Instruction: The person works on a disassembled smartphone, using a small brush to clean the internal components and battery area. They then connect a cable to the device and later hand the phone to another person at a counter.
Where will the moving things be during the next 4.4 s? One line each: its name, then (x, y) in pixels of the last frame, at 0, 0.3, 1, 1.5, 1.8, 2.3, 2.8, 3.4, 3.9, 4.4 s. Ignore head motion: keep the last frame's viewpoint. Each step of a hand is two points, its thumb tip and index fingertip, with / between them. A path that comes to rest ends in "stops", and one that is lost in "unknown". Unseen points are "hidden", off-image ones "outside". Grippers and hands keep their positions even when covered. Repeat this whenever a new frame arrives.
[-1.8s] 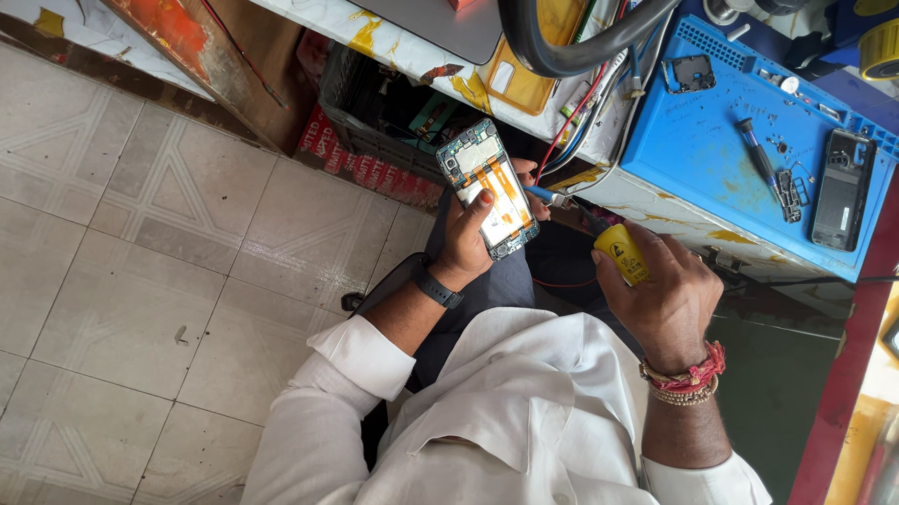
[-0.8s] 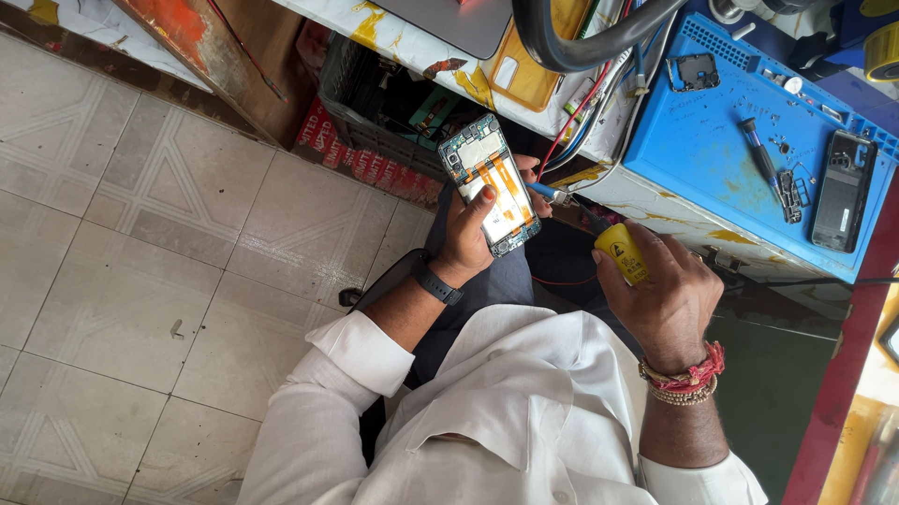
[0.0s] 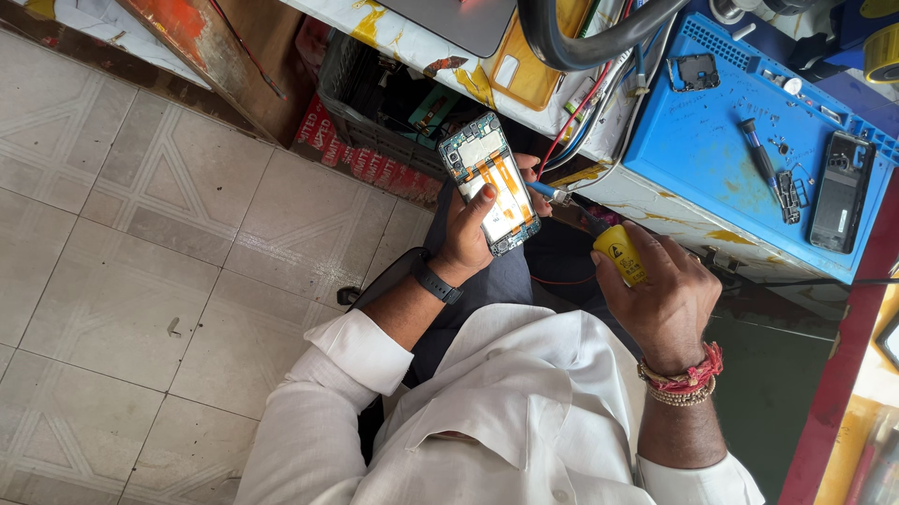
disassembled smartphone: (490, 184) (490, 185) (494, 182) (479, 201) (510, 210) (527, 221) (529, 216) (537, 249) (514, 228) (505, 223)
blue double-ended brush: (541, 188) (540, 189) (546, 188) (535, 202) (562, 224) (573, 244) (577, 242) (577, 271) (641, 260) (634, 318)
yellow squeeze bottle: (618, 252) (616, 253) (622, 258) outside outside outside outside hidden hidden hidden
left hand: (486, 189)/(524, 157) (486, 188)/(524, 158) (489, 186)/(528, 159) (462, 204)/(513, 178) (494, 207)/(541, 196) (515, 213)/(552, 207) (505, 204)/(559, 207) (507, 230)/(580, 246) (488, 218)/(550, 209) (478, 218)/(540, 205)
right hand: (598, 255)/(629, 221) (597, 256)/(626, 224) (601, 259)/(631, 228) outside outside outside outside (570, 277)/(569, 254) (608, 292)/(614, 287) (585, 307)/(600, 308)

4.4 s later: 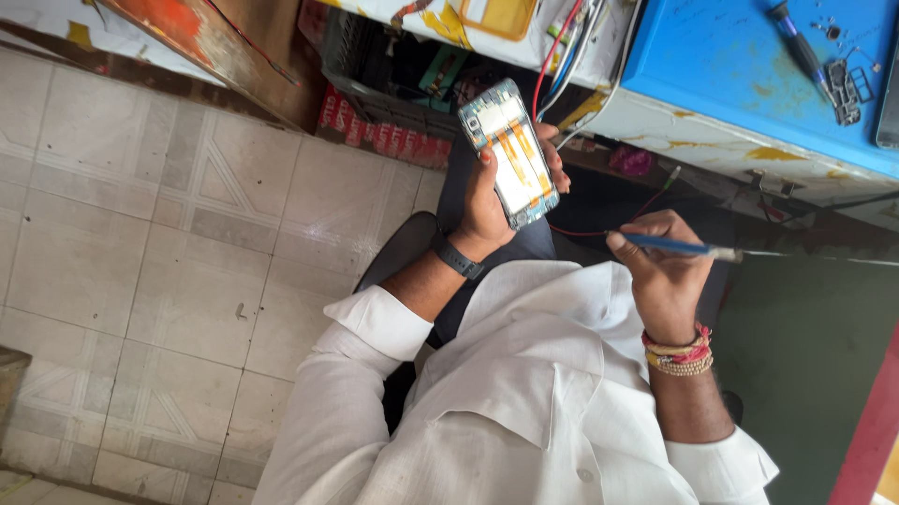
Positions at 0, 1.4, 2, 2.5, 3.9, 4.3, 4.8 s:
disassembled smartphone: (510, 154) (563, 191) (539, 163) (516, 155) (511, 149) (510, 158) (506, 156)
blue double-ended brush: (669, 245) (598, 229) (669, 230) (621, 232) (596, 236) (640, 203) (620, 209)
left hand: (476, 151)/(550, 131) (535, 173)/(582, 193) (491, 134)/(580, 144) (464, 143)/(552, 129) (460, 149)/(550, 129) (457, 151)/(548, 128) (458, 156)/(547, 131)
right hand: (611, 239)/(629, 238) (573, 180)/(600, 195) (640, 186)/(635, 163) (572, 217)/(584, 219) (567, 216)/(574, 217) (585, 196)/(592, 201) (575, 199)/(582, 203)

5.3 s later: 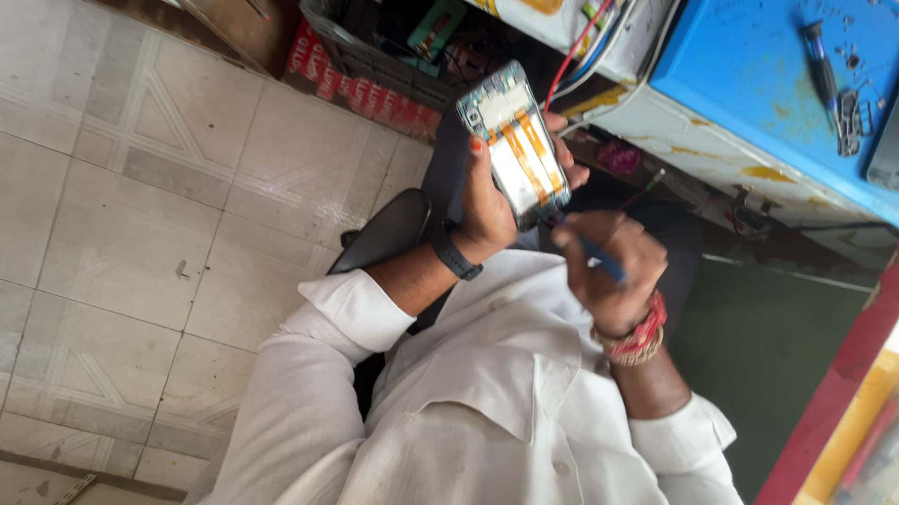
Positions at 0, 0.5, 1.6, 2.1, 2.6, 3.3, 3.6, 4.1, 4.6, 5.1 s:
disassembled smartphone: (514, 144) (520, 151) (523, 150) (524, 161) (526, 156) (517, 152) (524, 159) stops
blue double-ended brush: (597, 254) (600, 255) (619, 234) (610, 254) (610, 243) (631, 235) (618, 244) (632, 222) (628, 239) (620, 243)
left hand: (462, 142)/(558, 123) (462, 146)/(557, 128) (475, 151)/(565, 134) (474, 150)/(564, 134) (480, 148)/(566, 134) (465, 146)/(559, 129) (474, 153)/(566, 134) stops
right hand: (555, 235)/(568, 234) (559, 230)/(569, 228) (568, 217)/(580, 220) (562, 222)/(574, 222) (563, 222)/(573, 223) (584, 215)/(592, 215) (579, 210)/(591, 215) (581, 200)/(592, 210) (585, 206)/(594, 217) (587, 206)/(596, 218)

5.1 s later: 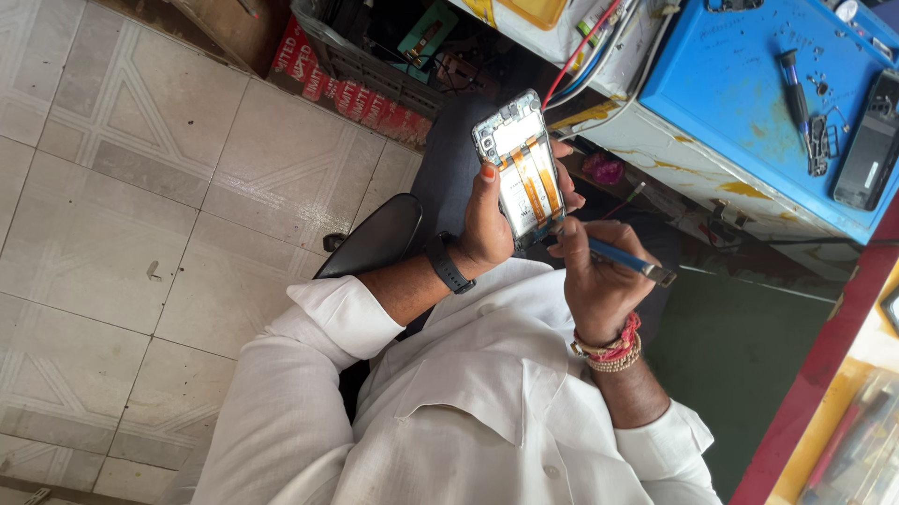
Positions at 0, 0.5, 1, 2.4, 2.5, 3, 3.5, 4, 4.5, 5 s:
blue double-ended brush: (610, 252) (623, 242) (610, 261) (638, 246) (632, 241) (598, 244) (585, 252) (589, 252) (639, 251) (596, 282)
left hand: (476, 164)/(558, 148) (473, 164)/(560, 146) (476, 165)/(561, 149) (455, 140)/(545, 139) (456, 139)/(543, 140) (471, 144)/(551, 146) (476, 146)/(556, 152) (479, 147)/(559, 154) (470, 145)/(553, 149) (451, 132)/(541, 144)
right hand: (578, 216)/(586, 227) (581, 216)/(590, 228) (574, 217)/(580, 226) (599, 215)/(604, 221) (593, 217)/(597, 221) (555, 225)/(564, 230) (545, 231)/(556, 237) (542, 236)/(554, 239) (592, 219)/(594, 227) (553, 266)/(574, 259)

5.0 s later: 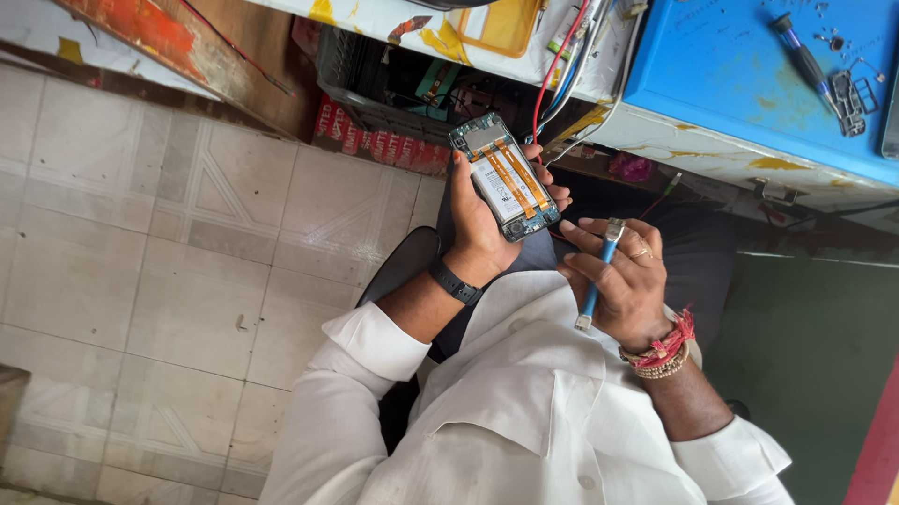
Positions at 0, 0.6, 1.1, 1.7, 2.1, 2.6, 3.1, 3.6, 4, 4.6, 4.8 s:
disassembled smartphone: (504, 177) (523, 184) (562, 210) (579, 219) (571, 223) (571, 222) (569, 222) (573, 225) stops
blue double-ended brush: (600, 275) (633, 260) (633, 277) (667, 258) (675, 256) (652, 258) (636, 255) (633, 259) (628, 255) (658, 244) (656, 235)
left hand: (446, 152)/(535, 148) (469, 154)/(564, 158) (526, 182)/(600, 190) (580, 246)/(604, 213) (580, 235)/(604, 213) (582, 233)/(605, 208) (581, 236)/(603, 206) (583, 238)/(604, 221) (578, 234)/(600, 209) (571, 221)/(599, 220) (570, 225)/(595, 227)
right hand: (556, 264)/(572, 254) (613, 236)/(609, 236) (597, 245)/(611, 253) (624, 227)/(653, 243) (649, 235)/(662, 223) (627, 233)/(645, 231) (617, 229)/(634, 227) (604, 234)/(620, 229) (602, 228)/(617, 228) (633, 219)/(637, 225) (631, 212)/(630, 221)

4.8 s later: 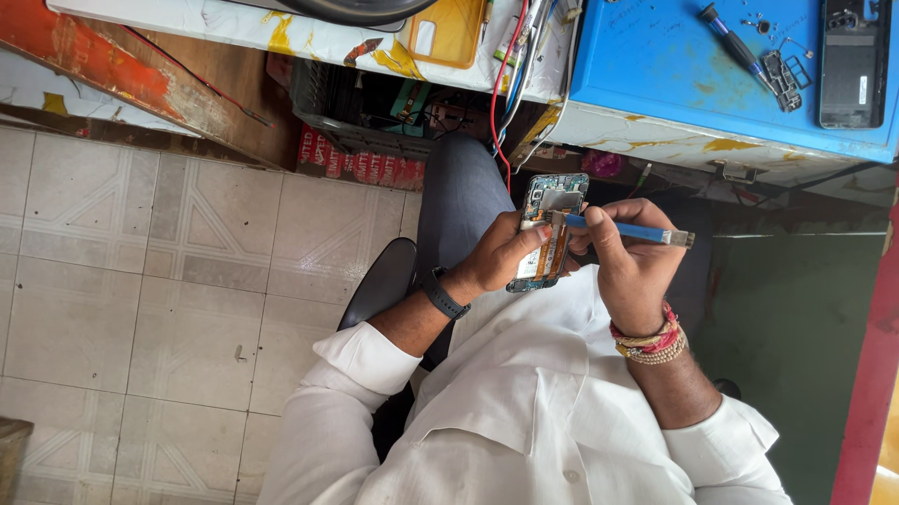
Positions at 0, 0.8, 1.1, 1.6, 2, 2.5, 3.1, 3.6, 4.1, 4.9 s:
disassembled smartphone: (548, 231) (548, 234) (550, 234) (554, 234) (554, 233) (553, 236) (545, 228) (552, 236) (560, 246) (560, 246)
blue double-ended brush: (622, 230) (603, 245) (607, 242) (596, 243) (601, 245) (594, 262) (672, 226) (645, 217) (640, 210) (630, 209)
left hand: (544, 229)/(571, 228) (542, 234)/(575, 226) (539, 235)/(575, 235) (548, 231)/(575, 235) (545, 234)/(568, 238) (549, 234)/(569, 240) (525, 211)/(580, 210) (529, 204)/(569, 217) (544, 227)/(567, 226) (556, 243)/(567, 231)
right hand: (595, 210)/(597, 219) (567, 231)/(587, 227) (569, 230)/(592, 227) (561, 220)/(580, 225) (570, 219)/(586, 231) (563, 225)/(581, 240) (638, 221)/(639, 204) (599, 216)/(619, 209) (581, 217)/(621, 210) (562, 222)/(611, 212)

